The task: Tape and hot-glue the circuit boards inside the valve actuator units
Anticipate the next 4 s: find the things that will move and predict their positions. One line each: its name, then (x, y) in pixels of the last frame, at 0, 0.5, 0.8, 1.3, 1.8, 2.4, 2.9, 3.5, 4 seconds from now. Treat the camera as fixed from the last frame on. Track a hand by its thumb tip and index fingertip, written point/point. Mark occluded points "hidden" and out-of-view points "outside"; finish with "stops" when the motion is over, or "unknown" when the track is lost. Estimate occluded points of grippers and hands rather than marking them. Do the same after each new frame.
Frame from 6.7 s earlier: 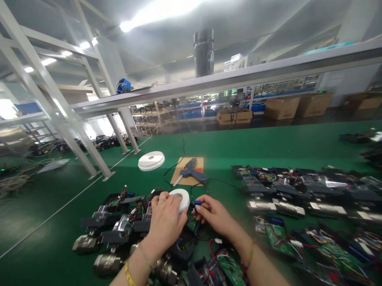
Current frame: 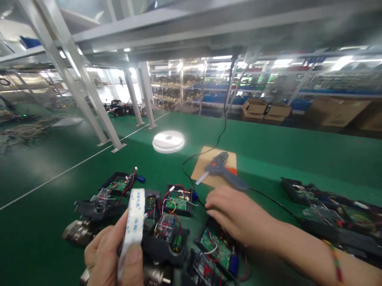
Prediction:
white double-sided tape roll: (134, 222) (143, 202) (147, 192) (152, 178) (167, 178) (171, 181) (171, 180) (171, 179) (175, 180)
blue wired capacitor: (195, 195) (195, 195) (193, 192) (190, 186) (188, 180) (185, 182) (182, 183) (182, 183) (188, 178)
right hand: (212, 212)/(209, 213) (200, 199)/(193, 193) (198, 199)/(197, 196) (189, 192)/(184, 187) (185, 184)/(184, 183) (184, 187)/(182, 185) (183, 187)/(180, 186) (183, 186)/(180, 187) (186, 181)/(184, 183)

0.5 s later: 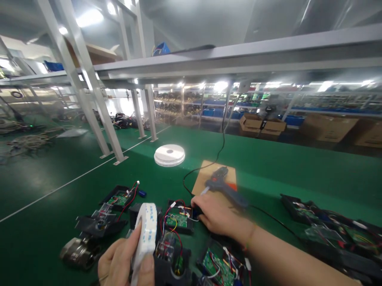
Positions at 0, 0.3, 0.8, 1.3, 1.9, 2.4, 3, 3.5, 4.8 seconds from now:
white double-sided tape roll: (146, 218) (150, 208) (155, 194) (169, 193) (172, 196) (172, 195) (173, 195) (176, 196) (165, 204)
blue wired capacitor: (195, 211) (194, 208) (191, 203) (189, 196) (186, 198) (183, 198) (183, 199) (189, 193) (186, 231)
right hand: (200, 217)/(194, 210) (199, 216)/(197, 212) (191, 208)/(185, 203) (187, 201)/(185, 199) (185, 203)/(182, 201) (184, 203)/(181, 202) (184, 202)/(181, 203) (187, 197)/(185, 199) (191, 230)/(185, 234)

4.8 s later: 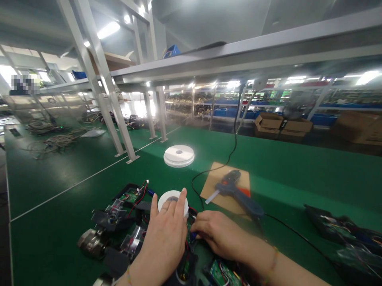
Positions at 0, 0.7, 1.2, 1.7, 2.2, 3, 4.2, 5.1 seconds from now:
white double-sided tape roll: (173, 205) (172, 204) (171, 204) (153, 193) (104, 193) (115, 234) (100, 206) (100, 207)
blue wired capacitor: (193, 234) (193, 245) (193, 243) (193, 241) (193, 239) hidden hidden hidden
black valve actuator unit: (186, 269) (186, 269) (186, 269) (186, 269) (186, 269) (186, 269) (175, 259) (179, 251)
left hand: (181, 214)/(186, 190) (181, 214)/(185, 189) (180, 211)/(183, 187) (161, 203)/(149, 177) (112, 200)/(74, 183) (129, 244)/(109, 225) (118, 213)/(103, 201) (117, 214)/(103, 196)
right hand: (199, 234)/(192, 237) (199, 248)/(198, 244) (197, 237)/(200, 241) (196, 235)/(199, 240) (198, 239)/(199, 238) (154, 208)/(151, 197) (176, 229)/(164, 231) (164, 231)/(158, 219)

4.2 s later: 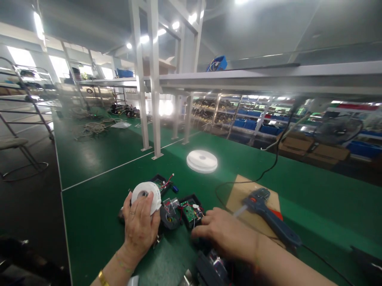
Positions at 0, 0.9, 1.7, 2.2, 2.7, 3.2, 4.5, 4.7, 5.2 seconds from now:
white double-sided tape roll: (146, 198) (147, 199) (171, 200) (173, 200) (178, 201) (181, 201) (178, 198) (181, 198) (183, 196)
blue wired capacitor: hidden (192, 224) (194, 203) (194, 205) (195, 203) (196, 201) (197, 199) stops
left hand: (156, 207)/(153, 194) (157, 208)/(153, 190) (177, 210)/(183, 187) (181, 208)/(186, 188) (185, 206)/(192, 187) (188, 207)/(191, 187) (184, 205)/(187, 184) (187, 206)/(190, 185) (187, 205)/(188, 182)
right hand: (208, 236)/(195, 235) (202, 236)/(191, 221) (192, 208)/(190, 209) (194, 209)/(192, 210) (195, 207)/(192, 208) (194, 205)/(195, 211) (196, 203)/(194, 202) (195, 204)/(196, 205) (197, 201)/(197, 203)

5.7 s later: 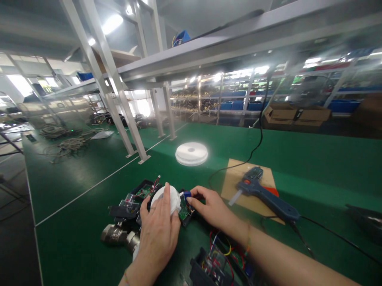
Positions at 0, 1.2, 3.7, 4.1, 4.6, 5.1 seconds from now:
white double-sided tape roll: (166, 202) (156, 204) (152, 200) (148, 200) (152, 199) hidden
blue wired capacitor: (187, 195) (171, 242) stops
white tape backing strip: hidden hidden (155, 243) (149, 238) (160, 238) (157, 234)
left hand: (174, 209)/(170, 184) (155, 209)/(150, 186) (132, 208)/(143, 189) (138, 205)/(143, 187) (151, 208)/(146, 188) unknown
right hand: (187, 199)/(187, 199) (181, 196)/(182, 199) (150, 218)/(162, 221) (153, 222)/(159, 228) (152, 218)/(167, 225) (154, 215)/(165, 224)

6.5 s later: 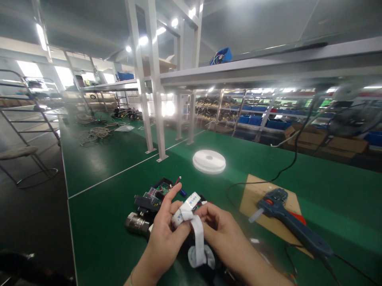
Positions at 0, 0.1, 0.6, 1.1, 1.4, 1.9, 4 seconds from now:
white double-sided tape roll: (187, 209) (187, 209) (183, 205) (184, 202) (182, 202) (168, 207) outside
white tape backing strip: (199, 240) (195, 234) (193, 241) (200, 241) (209, 255) (210, 257) hidden
left hand: (193, 216)/(179, 187) (191, 222)/(179, 187) (181, 210)/(176, 187) (180, 209)/(178, 187) (182, 211)/(181, 189) (175, 215)/(159, 193) outside
right hand: (189, 225)/(194, 225) (192, 224)/(198, 229) (192, 224)/(193, 232) (203, 230)/(192, 229) (198, 212)/(200, 231) (199, 206)/(195, 215) unknown

